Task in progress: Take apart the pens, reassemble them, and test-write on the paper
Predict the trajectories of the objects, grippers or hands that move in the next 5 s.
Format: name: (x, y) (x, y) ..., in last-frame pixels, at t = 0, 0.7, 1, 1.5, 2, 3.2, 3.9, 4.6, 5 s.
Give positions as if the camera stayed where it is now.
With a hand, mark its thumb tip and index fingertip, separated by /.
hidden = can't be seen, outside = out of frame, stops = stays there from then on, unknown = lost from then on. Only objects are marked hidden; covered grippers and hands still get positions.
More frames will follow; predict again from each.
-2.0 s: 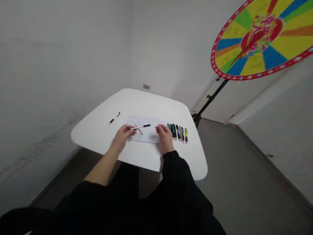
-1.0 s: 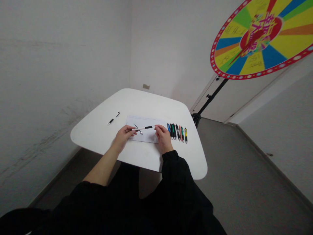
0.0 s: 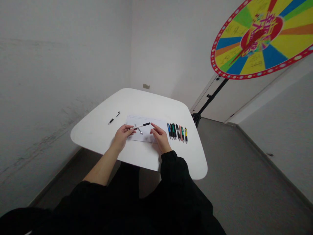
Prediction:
thin black ink refill: (138, 129) (138, 129) (138, 129) (138, 128) (140, 127) (149, 125) (157, 124) (156, 124) (151, 126)
right hand: (151, 130)/(150, 123) (145, 131)/(142, 130) (144, 129)/(142, 129) (142, 131)/(142, 132) (143, 130)/(143, 130) (151, 129)/(151, 129) (161, 125)/(159, 125) (161, 125)/(158, 124) (152, 128)/(150, 125)

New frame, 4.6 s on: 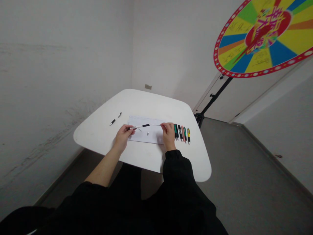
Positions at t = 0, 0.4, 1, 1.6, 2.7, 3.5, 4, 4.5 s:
small metal pen spring: (140, 130) (140, 130) (140, 130) (140, 130) hidden (155, 124) stops
right hand: (163, 126)/(160, 125) (154, 128)/(151, 125) (156, 127)/(155, 128) (154, 128)/(153, 128) (141, 130)/(140, 130) (157, 126)/(156, 124) stops

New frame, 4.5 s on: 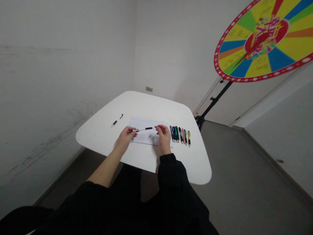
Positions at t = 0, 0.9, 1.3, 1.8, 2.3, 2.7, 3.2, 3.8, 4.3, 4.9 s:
small pen tip cone: (150, 136) (150, 136) (150, 136) (150, 136) (150, 136) (152, 136) (155, 132) (158, 130) (156, 130) (154, 131)
right hand: (158, 128)/(159, 126) (157, 127)/(155, 125) (154, 128)/(154, 128) (156, 128)/(154, 126) (151, 137)/(148, 137) (152, 136)/(150, 136) (157, 130)/(158, 130) (159, 129)/(159, 129) (157, 130)/(157, 130) (156, 130)/(156, 130)

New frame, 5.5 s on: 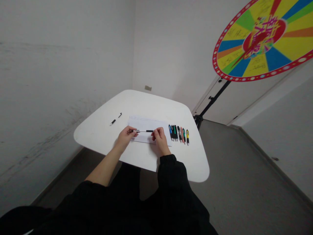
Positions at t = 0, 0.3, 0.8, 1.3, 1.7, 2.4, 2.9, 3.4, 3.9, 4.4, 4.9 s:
right hand: (155, 130)/(155, 133) (156, 129)/(155, 134) (159, 128)/(153, 137) (154, 130)/(153, 129) (155, 129)/(155, 137) (154, 130)/(154, 130) (155, 129)/(155, 138) (152, 131)/(152, 129) (153, 131)/(153, 137) (152, 132)/(149, 133) (145, 136)/(141, 130)

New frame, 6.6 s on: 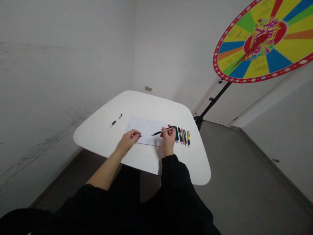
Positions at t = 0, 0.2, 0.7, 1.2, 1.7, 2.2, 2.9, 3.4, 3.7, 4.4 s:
clear pen with black grip: (163, 131) (165, 131) (163, 118) (158, 118) stops
left hand: (139, 134)/(140, 134) (139, 136)/(142, 136) (142, 141)/(147, 137) (142, 141)/(146, 138) (143, 141)/(145, 135) stops
right hand: (164, 127)/(168, 127) (164, 127)/(168, 132) (159, 115)/(156, 117) (154, 117)/(153, 121) stops

